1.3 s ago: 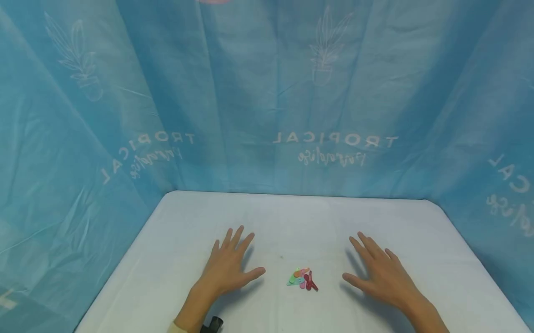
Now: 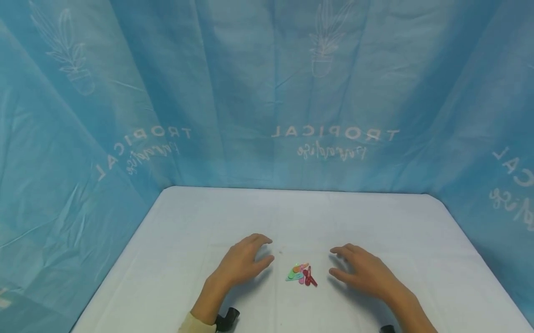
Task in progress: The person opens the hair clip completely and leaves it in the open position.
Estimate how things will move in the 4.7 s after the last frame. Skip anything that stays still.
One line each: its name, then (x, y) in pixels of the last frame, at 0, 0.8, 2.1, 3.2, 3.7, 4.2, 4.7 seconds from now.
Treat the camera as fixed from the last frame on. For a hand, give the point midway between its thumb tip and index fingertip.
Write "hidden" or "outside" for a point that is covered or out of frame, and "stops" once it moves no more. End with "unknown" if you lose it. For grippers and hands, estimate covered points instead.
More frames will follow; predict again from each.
left hand: (273, 250) (281, 252) (293, 257) stops
right hand: (332, 264) (320, 267) (311, 274) stops

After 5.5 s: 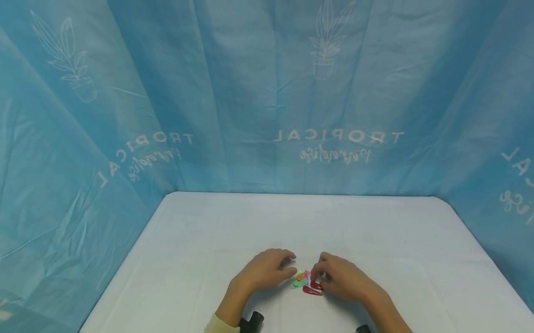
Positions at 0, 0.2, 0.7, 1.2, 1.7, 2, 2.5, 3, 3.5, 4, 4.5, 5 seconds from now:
red hair clip: (317, 287) (317, 287) (318, 287) (319, 290) (318, 290) (317, 290) (317, 288) (315, 271) (313, 268) (308, 259) (303, 250) (303, 249)
right hand: (316, 285) (315, 284) (316, 286) (317, 286) (312, 290) (314, 291) (315, 284) (313, 270) (311, 267) (310, 262) (312, 261) (312, 258)

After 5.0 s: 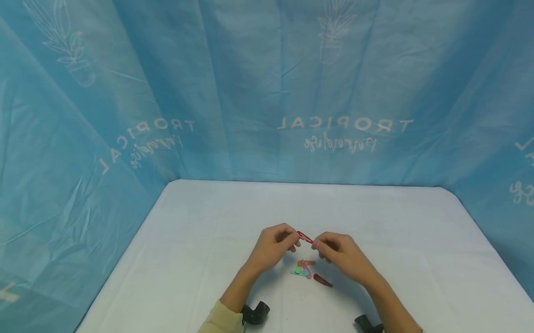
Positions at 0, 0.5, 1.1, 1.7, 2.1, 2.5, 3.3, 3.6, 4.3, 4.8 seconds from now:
right hand: (314, 247) (316, 240) (317, 239) stops

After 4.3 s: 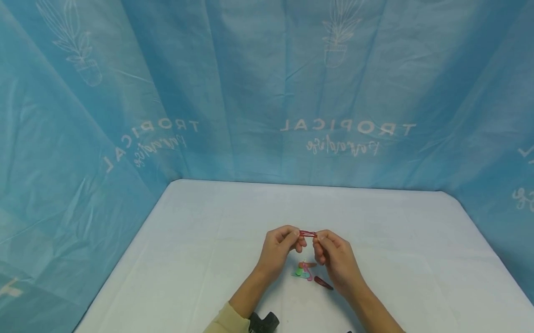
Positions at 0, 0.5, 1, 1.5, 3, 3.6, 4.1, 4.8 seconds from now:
red hair clip: (307, 234) (308, 232) (305, 229) (299, 233) (293, 247) stops
left hand: (303, 236) (302, 235) (300, 233) (296, 236) (287, 247) (287, 247) (286, 247) (292, 248)
right hand: (318, 240) (318, 238) (314, 241) (310, 248) (318, 269) (315, 278) (317, 279) (317, 271)

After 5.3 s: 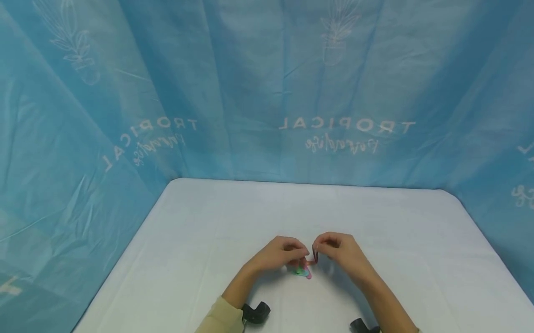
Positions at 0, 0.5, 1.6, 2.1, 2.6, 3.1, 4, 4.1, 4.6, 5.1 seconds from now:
red hair clip: (315, 253) (315, 251) (314, 251) (313, 250) (313, 248) (313, 249) (311, 242) stops
left hand: (308, 255) (315, 261) (316, 262) (316, 262) (314, 260) (315, 261) (307, 249) (306, 247) (304, 243) (304, 240)

